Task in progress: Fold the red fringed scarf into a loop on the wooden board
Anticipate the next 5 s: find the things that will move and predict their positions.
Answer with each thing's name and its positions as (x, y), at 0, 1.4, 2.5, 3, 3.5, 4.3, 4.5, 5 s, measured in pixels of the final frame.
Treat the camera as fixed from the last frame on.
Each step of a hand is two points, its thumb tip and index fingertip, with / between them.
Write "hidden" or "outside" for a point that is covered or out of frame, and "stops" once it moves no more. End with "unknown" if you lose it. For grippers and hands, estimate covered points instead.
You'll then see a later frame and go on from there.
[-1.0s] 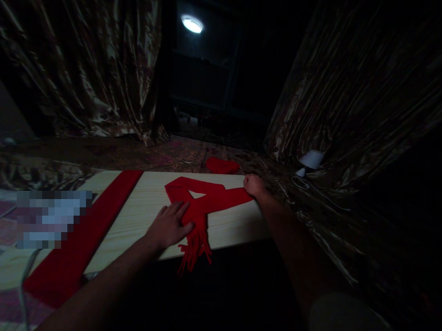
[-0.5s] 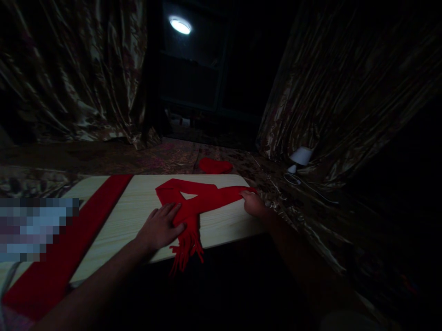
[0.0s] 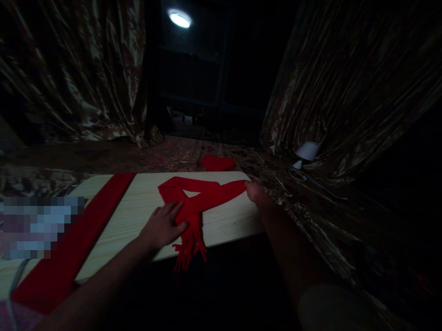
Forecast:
right hand: (246, 187)/(244, 187) (266, 159)/(262, 157) (258, 180)/(257, 181) (246, 159)/(243, 158) (244, 153)/(242, 155) unknown

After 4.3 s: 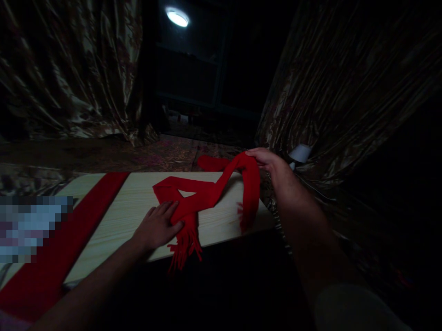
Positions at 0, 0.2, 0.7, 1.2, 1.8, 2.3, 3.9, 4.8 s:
red fringed scarf: (199, 202) (198, 202) (198, 202) (198, 202) (192, 193) (189, 195) stops
left hand: (182, 220)/(177, 201) (182, 220)/(177, 202) (182, 220)/(177, 202) (183, 220)/(176, 201) (183, 212)/(172, 198) (182, 214)/(177, 196) (183, 215)/(177, 198) (168, 205)/(166, 197)

